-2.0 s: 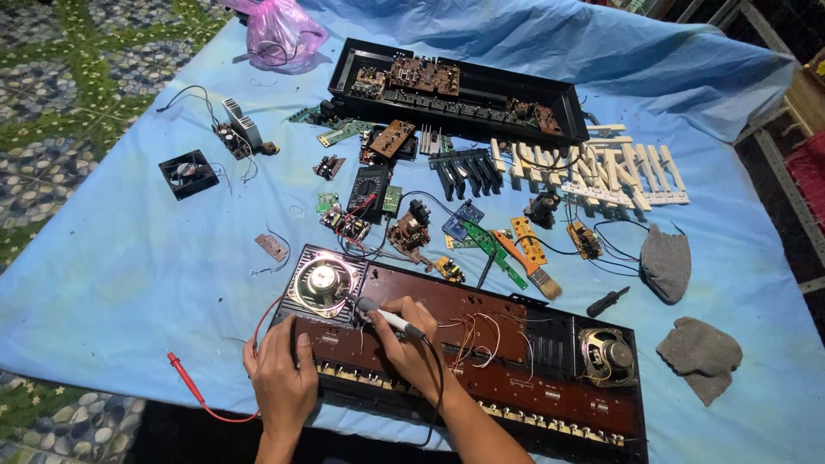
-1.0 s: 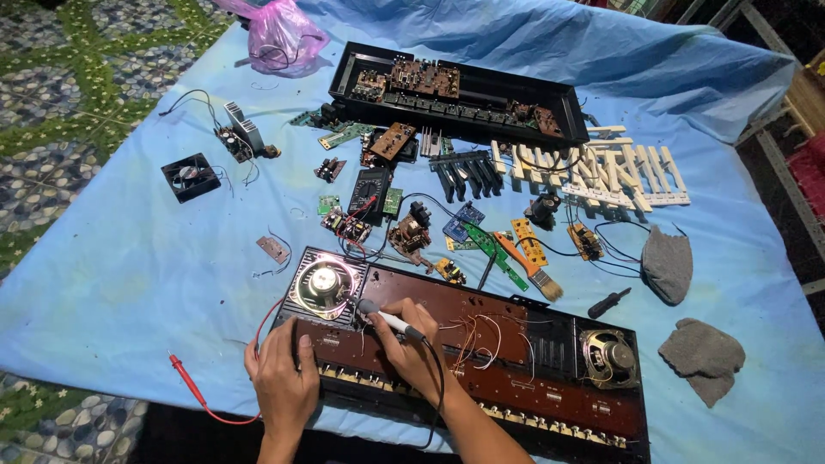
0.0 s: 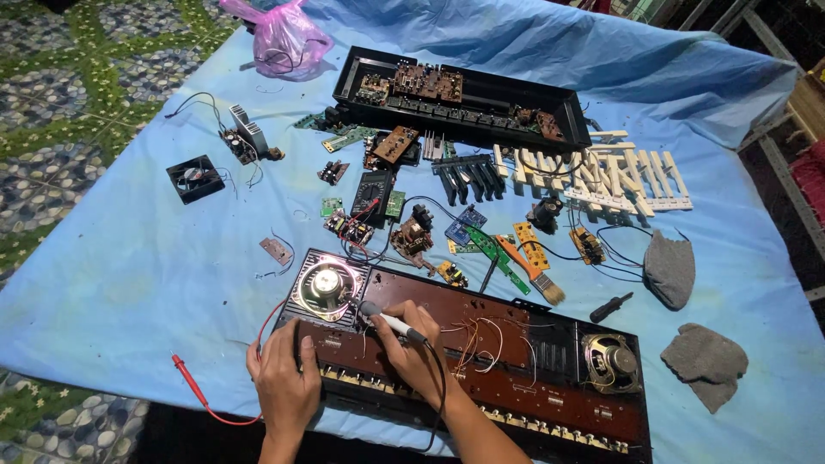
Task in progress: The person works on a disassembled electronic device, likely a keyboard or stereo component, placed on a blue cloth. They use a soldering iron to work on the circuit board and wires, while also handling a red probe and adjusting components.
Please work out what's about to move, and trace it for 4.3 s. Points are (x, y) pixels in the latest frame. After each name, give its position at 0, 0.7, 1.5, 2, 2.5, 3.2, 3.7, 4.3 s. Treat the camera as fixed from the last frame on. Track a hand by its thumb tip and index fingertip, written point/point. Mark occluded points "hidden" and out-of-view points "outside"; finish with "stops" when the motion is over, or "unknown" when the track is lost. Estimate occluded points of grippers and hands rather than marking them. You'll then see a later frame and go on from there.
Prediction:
white and grey soldering iron: (392, 322) (391, 322) (391, 322) (391, 323) (390, 324) (389, 323) (396, 332) (382, 348)
right hand: (375, 320)/(385, 320) (374, 319)/(386, 320) (375, 320)/(386, 321) (374, 320)/(386, 322) (374, 320)/(385, 322) (370, 318)/(382, 316) (374, 327)/(384, 326) (361, 342)/(370, 339)

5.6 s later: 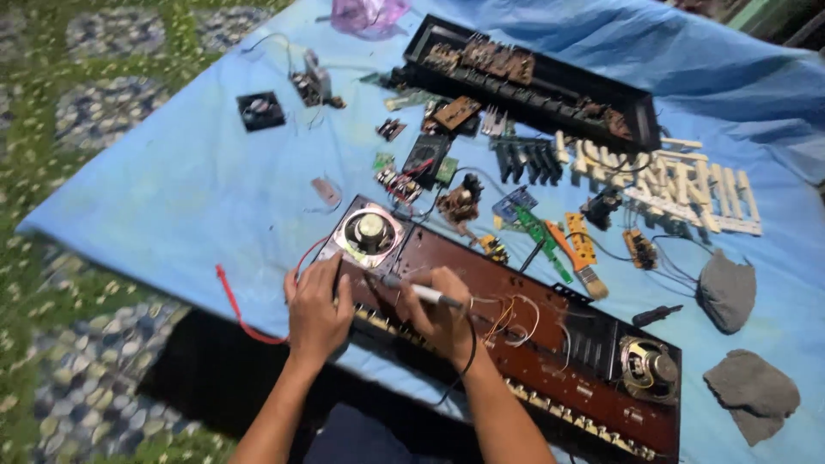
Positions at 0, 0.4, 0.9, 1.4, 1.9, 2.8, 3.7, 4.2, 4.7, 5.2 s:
white and grey soldering iron: (420, 291) (418, 290) (418, 286) (423, 284) (425, 284) (428, 280) (430, 279) (430, 277) (429, 276) (436, 274)
right hand: (402, 283)/(408, 285) (399, 279)/(410, 285) (398, 276)/(410, 283) (403, 277)/(415, 282) (405, 276)/(417, 281) (408, 271)/(419, 279) (411, 269)/(423, 277) (409, 268)/(422, 275) (409, 269)/(421, 275) (419, 262)/(427, 270)

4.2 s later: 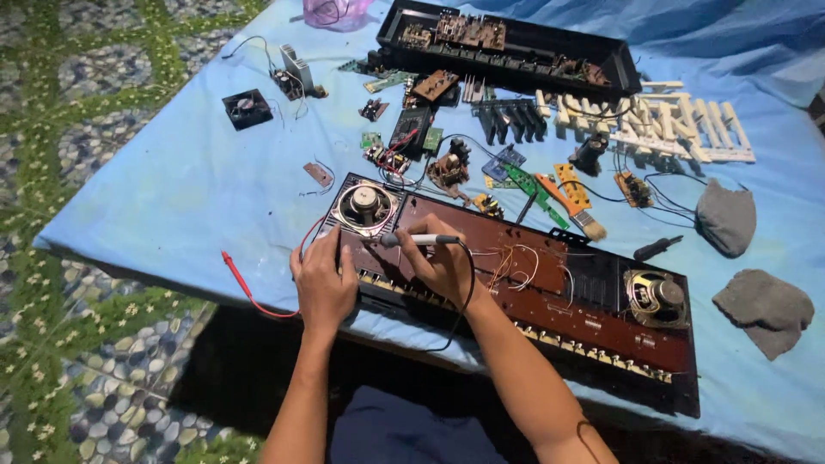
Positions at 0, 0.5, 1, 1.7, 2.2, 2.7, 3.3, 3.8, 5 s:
white and grey soldering iron: (419, 238) (417, 238) (424, 235) (460, 217) (444, 228) (441, 228) stops
left hand: (347, 249)/(339, 226) (345, 246)/(338, 223) (345, 246)/(338, 223) (346, 247)/(340, 224) (347, 248)/(339, 224) (347, 248)/(339, 226) (347, 248)/(339, 226) (352, 251)/(350, 225) (358, 244)/(359, 238)
right hand: (396, 233)/(410, 238) (397, 233)/(410, 239) (406, 226)/(415, 234) (446, 200)/(452, 215) (433, 211)/(440, 229) (429, 214)/(435, 231) (430, 213)/(436, 233) (427, 212)/(434, 231) (421, 217)/(433, 232)

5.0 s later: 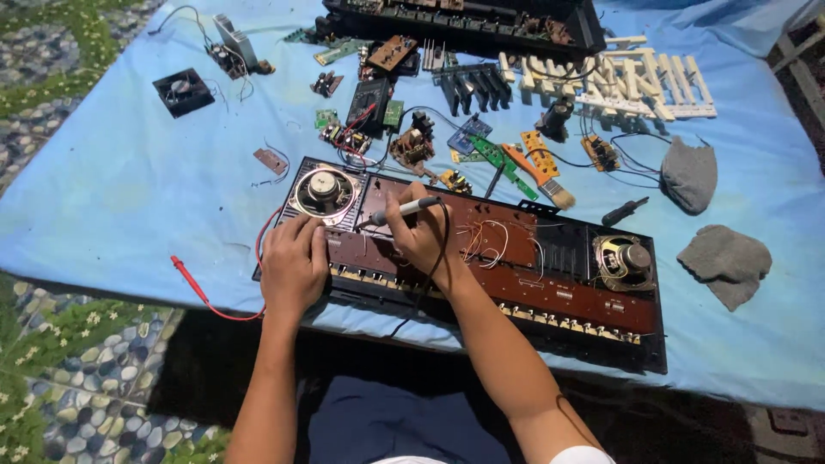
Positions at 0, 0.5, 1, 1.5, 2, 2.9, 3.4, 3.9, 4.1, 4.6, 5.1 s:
white and grey soldering iron: (401, 210) (402, 209) (404, 208) (404, 208) (405, 209) (405, 210) (409, 210) (429, 257) (434, 273) (442, 283) (439, 286)
right hand: (384, 197)/(398, 212) (382, 195)/(393, 210) (375, 196)/(393, 207) (376, 196)/(393, 209) (377, 196)/(394, 210) (378, 194)/(393, 211) (383, 196)/(398, 211) (399, 243)/(414, 256) (409, 255)/(423, 270) (417, 260)/(426, 275) (416, 263)/(426, 277)

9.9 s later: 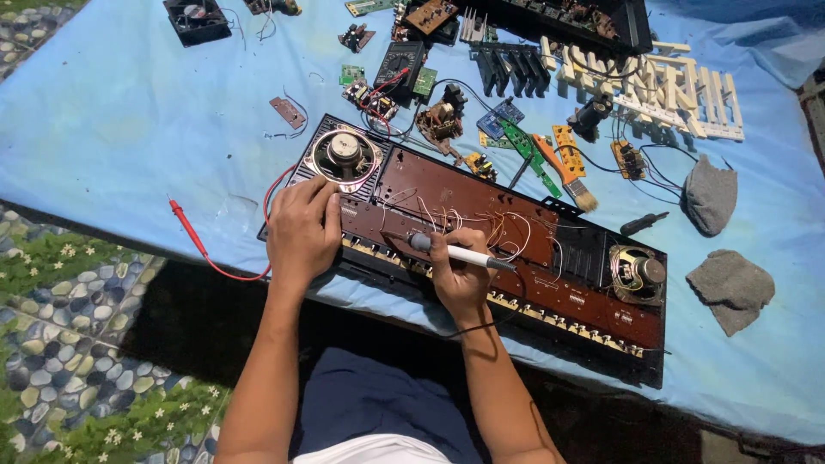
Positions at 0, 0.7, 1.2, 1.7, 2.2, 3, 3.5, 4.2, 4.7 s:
white and grey soldering iron: (459, 254) (460, 254) (461, 254) (463, 252) (499, 249) (480, 202) stops
right hand: (434, 235)/(445, 244) (438, 235)/(447, 244) (438, 235)/(448, 244) (440, 234)/(449, 243) (471, 223)/(478, 232) (452, 186)/(465, 196) stops

